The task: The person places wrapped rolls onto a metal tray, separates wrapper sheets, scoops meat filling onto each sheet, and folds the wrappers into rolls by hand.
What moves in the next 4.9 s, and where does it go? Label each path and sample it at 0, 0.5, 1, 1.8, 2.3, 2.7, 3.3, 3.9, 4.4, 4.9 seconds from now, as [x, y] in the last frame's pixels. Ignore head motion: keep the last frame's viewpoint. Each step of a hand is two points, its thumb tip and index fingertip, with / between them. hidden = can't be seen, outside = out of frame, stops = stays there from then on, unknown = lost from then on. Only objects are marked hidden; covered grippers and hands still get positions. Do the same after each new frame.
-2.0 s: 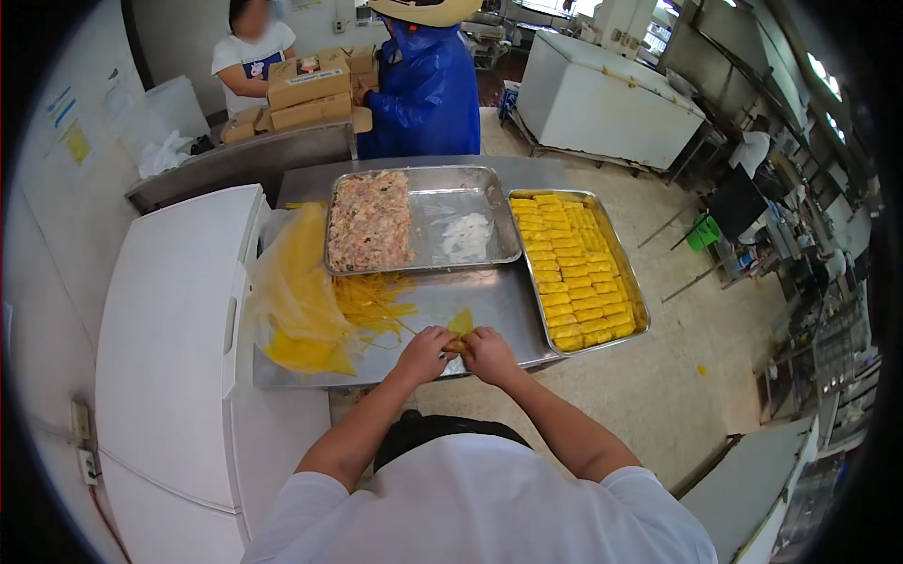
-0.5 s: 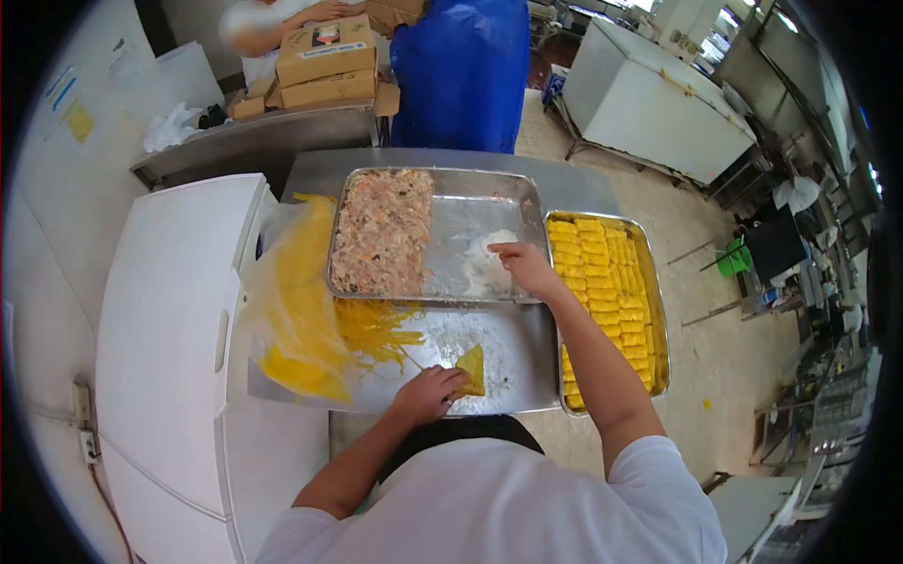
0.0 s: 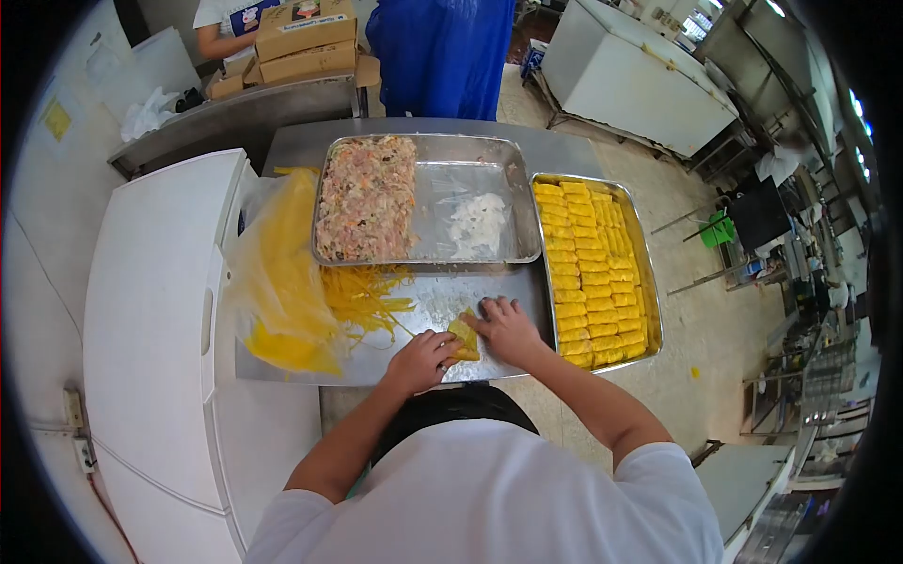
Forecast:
right hand: [488, 332]/[466, 315] [493, 294]/[480, 271] [479, 235]/[464, 231] [513, 319]/[492, 302] [514, 331]/[496, 310] [492, 344]/[475, 330] [503, 264]/[486, 240] [498, 226]/[478, 216] [502, 330]/[480, 309] [484, 241]/[464, 224]

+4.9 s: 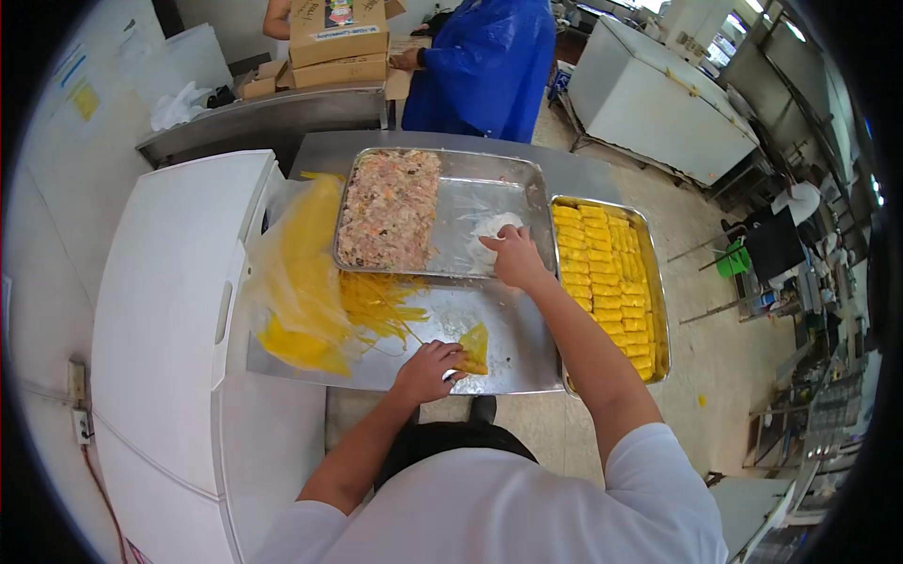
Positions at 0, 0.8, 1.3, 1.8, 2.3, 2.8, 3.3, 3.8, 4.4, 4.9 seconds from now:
yellow spring roll: [471, 362] [471, 364] [467, 360] [471, 343] [474, 328] [472, 325] [494, 359] [664, 337] [633, 265] hidden
left hand: [463, 377]/[464, 356] [462, 377]/[463, 361] [463, 371]/[465, 354] [468, 350]/[469, 333] [470, 334]/[475, 321] [430, 366]/[419, 341] [445, 375]/[431, 356] [569, 399]/[561, 385] [558, 432]/[547, 422] [557, 441]/[545, 432]
right hand: [500, 258]/[483, 241] [502, 360]/[480, 349] [479, 373]/[482, 360] [480, 357]/[482, 340] [482, 339]/[487, 320] [477, 331]/[474, 309] [488, 359]/[483, 351] [660, 334]/[657, 329] [634, 271]/[625, 263] [638, 271]/[637, 266]

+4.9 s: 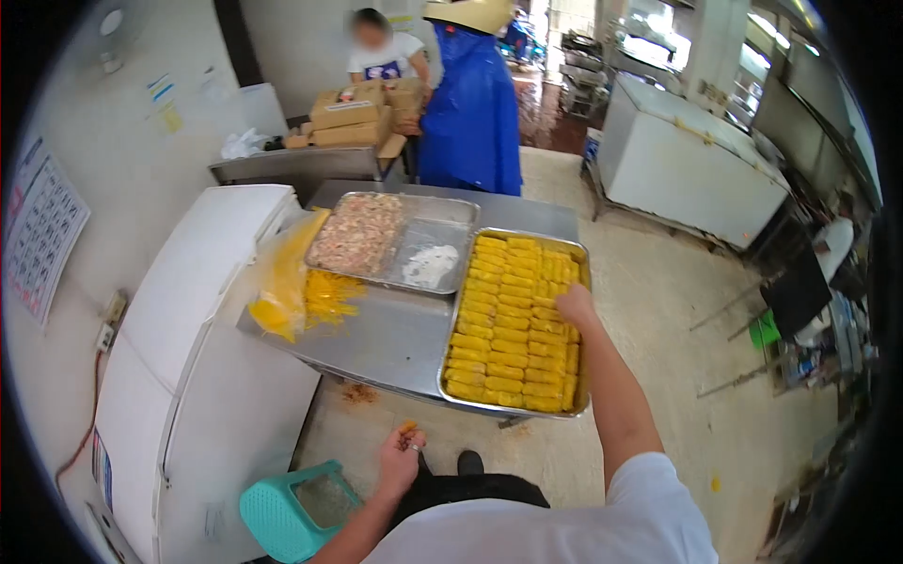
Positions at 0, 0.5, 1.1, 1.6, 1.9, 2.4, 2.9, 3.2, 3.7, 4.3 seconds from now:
left hand: [421, 437]/[415, 426] [404, 463]/[400, 449] [318, 547]/[315, 535] [309, 549]/[306, 536] [310, 542]/[308, 528] [318, 509]/[317, 495] [308, 415]/[308, 406] [279, 358]/[279, 354] [276, 323]/[274, 310] [273, 298]/[273, 291]
right hand: [561, 298]/[567, 295] [515, 409]/[516, 399] [329, 540]/[329, 529] [332, 550]/[330, 539] [340, 547]/[339, 534] [347, 509]/[346, 500] [337, 401]/[335, 393] [330, 362]/[332, 359] [280, 327]/[280, 319] [272, 316]/[273, 301]

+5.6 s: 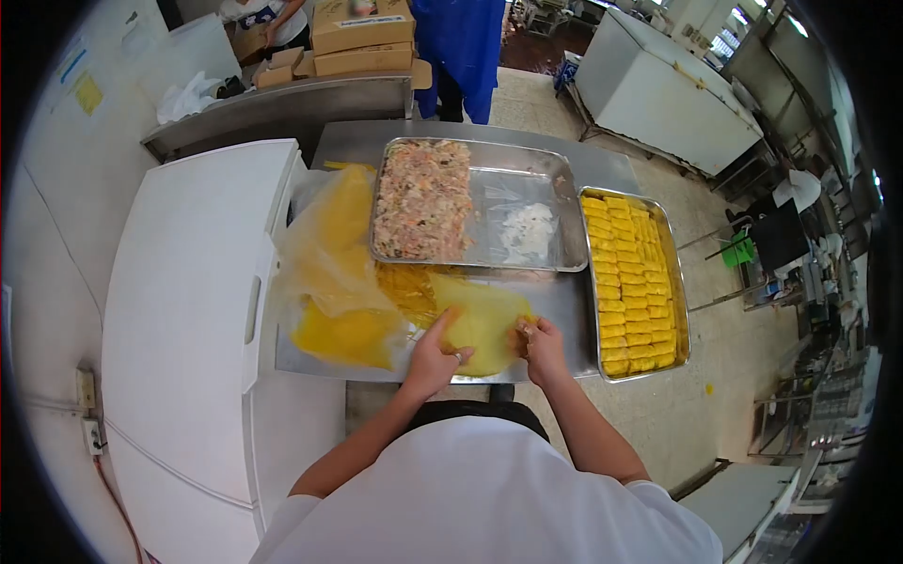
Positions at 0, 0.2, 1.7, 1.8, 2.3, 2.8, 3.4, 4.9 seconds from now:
yellow wrapper sheet: [483, 324] [492, 337] [512, 361] [507, 355] [509, 320] [508, 332] [508, 337] [517, 332]
left hand: [467, 349]/[452, 307] [484, 355]/[459, 319] [512, 345]/[521, 336] [517, 342]/[525, 329] [493, 307]/[490, 301] [495, 330]/[480, 305] [480, 366]/[477, 343] [491, 355]/[494, 342]
right hand: [519, 324]/[515, 322] [537, 331]/[534, 330] [522, 353]/[506, 322] [520, 351]/[505, 324] [542, 339]/[542, 336] [542, 332]/[544, 331] [546, 349]/[547, 332] [459, 215]/[462, 215]

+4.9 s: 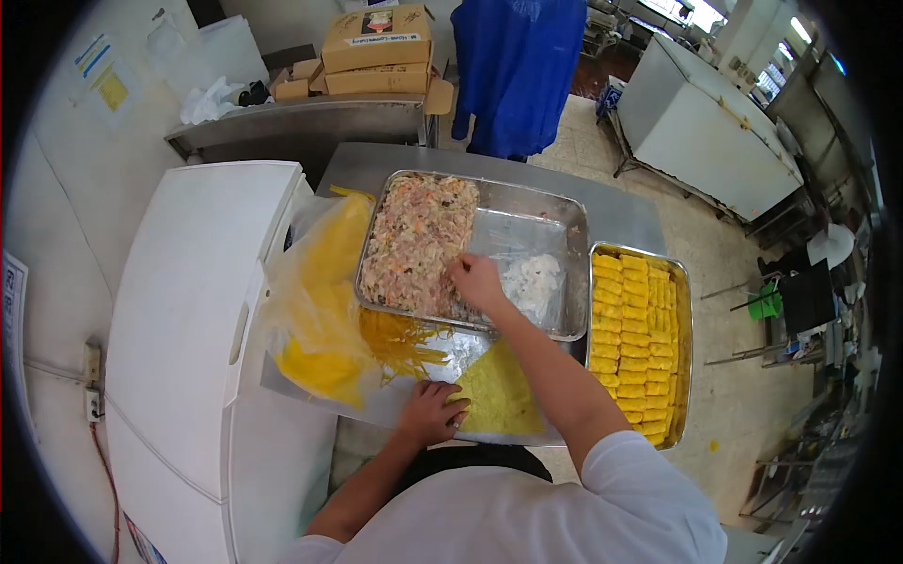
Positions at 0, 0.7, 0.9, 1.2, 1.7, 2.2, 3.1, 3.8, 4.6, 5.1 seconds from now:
portion of meat filling: [457, 276] [468, 262] [464, 292] [463, 304] [466, 304] [467, 267] [480, 401] [487, 407] stops
right hand: [453, 264]/[458, 263] [468, 253]/[464, 244] [464, 289]/[461, 279] [466, 305]/[456, 306] [460, 300]/[459, 303] [463, 257]/[461, 260] [482, 407]/[478, 405] [500, 410]/[501, 410] [516, 408]/[517, 406] [551, 354]/[539, 348]

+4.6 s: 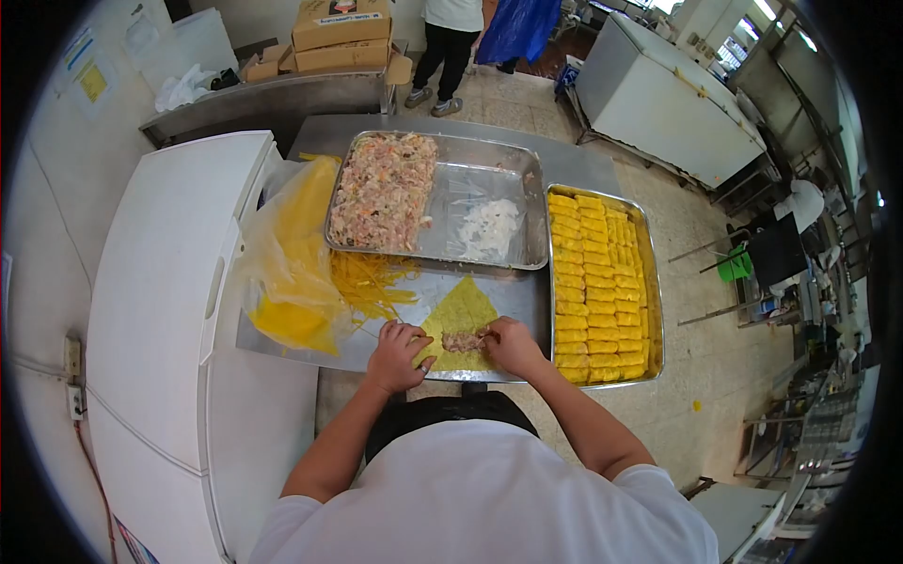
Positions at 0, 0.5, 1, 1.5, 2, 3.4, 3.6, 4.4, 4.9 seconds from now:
yellow wrapper sheet: [461, 330] [461, 330] [461, 330] [462, 331] [464, 330] [461, 336] [459, 357] [464, 345] [462, 337]
left hand: [431, 361]/[429, 343] [430, 360]/[428, 343] [425, 354]/[422, 338] [432, 347]/[422, 342] [443, 348]/[433, 338] [438, 386]/[463, 337] [436, 383]/[462, 357] [454, 364]/[459, 348] [453, 348]/[458, 336]
right hand: [488, 339]/[489, 337] [508, 243]/[496, 238] [468, 257]/[472, 259] [502, 343]/[507, 345] [493, 358]/[498, 360] [483, 377]/[473, 344] [478, 385]/[470, 362] [467, 367]/[471, 353] [470, 355]/[474, 344]

